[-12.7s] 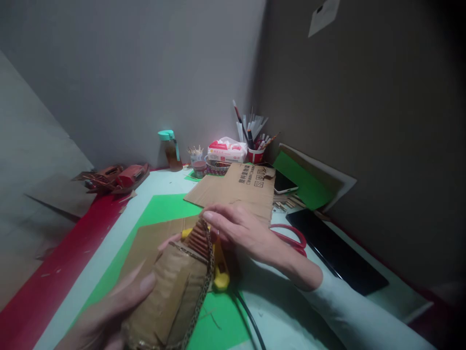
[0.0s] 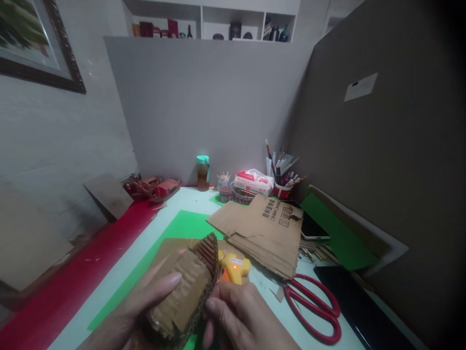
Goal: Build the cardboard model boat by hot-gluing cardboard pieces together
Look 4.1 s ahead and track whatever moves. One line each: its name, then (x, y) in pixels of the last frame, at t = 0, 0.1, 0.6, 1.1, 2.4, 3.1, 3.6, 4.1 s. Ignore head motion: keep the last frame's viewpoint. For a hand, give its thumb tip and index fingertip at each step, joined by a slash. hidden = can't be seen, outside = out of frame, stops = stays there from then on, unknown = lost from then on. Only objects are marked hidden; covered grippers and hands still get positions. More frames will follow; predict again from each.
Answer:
plain cardboard model boat: (183, 290) (182, 291) (184, 324) (190, 294) (187, 270) (180, 274) stops
left hand: (175, 278)/(187, 251) (178, 275)/(187, 246) (180, 300)/(202, 261) (155, 247)/(183, 241) (157, 291)/(183, 233) (170, 299)/(185, 243) (168, 297)/(192, 238) (164, 309)/(193, 237)
right hand: (204, 294)/(212, 342) (203, 297)/(212, 346) (228, 266)/(224, 262) (232, 256)/(230, 258) (220, 273)/(216, 225) (200, 295)/(186, 257) (196, 295)/(186, 258) (198, 292)/(188, 255)

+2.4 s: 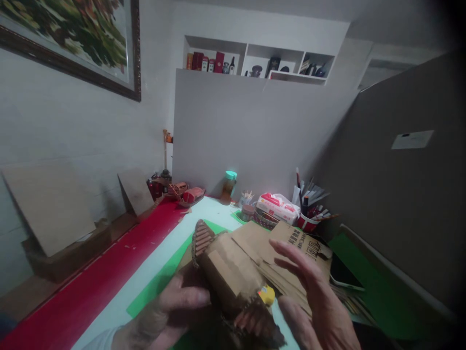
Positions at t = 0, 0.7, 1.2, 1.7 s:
left hand: (209, 293)/(225, 245) (222, 305)/(232, 256) (224, 303)/(237, 253) (221, 312)/(239, 252)
right hand: (273, 293)/(270, 247) (247, 309)/(235, 269) (242, 308)/(231, 270) (241, 306)/(233, 267)

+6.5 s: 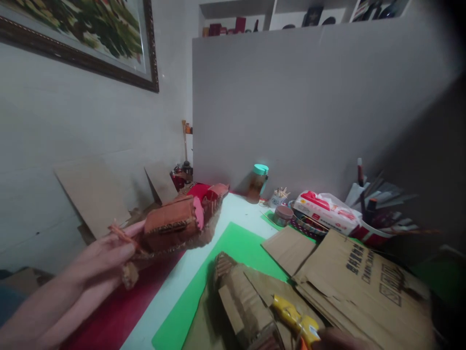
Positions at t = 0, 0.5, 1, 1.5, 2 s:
reddish-brown model boat with oar: hidden (241, 325) (282, 327) outside outside

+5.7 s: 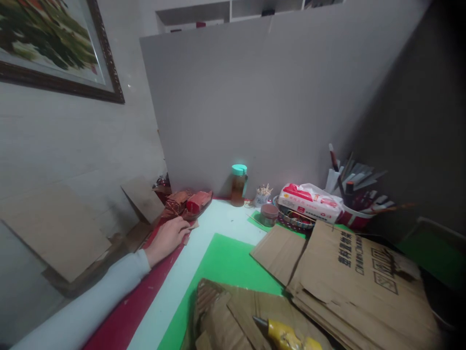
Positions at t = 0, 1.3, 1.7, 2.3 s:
small cardboard scrap: (193, 225) (189, 308) outside hidden
left hand: (193, 231)/(190, 229) (183, 278)/(164, 303) outside outside

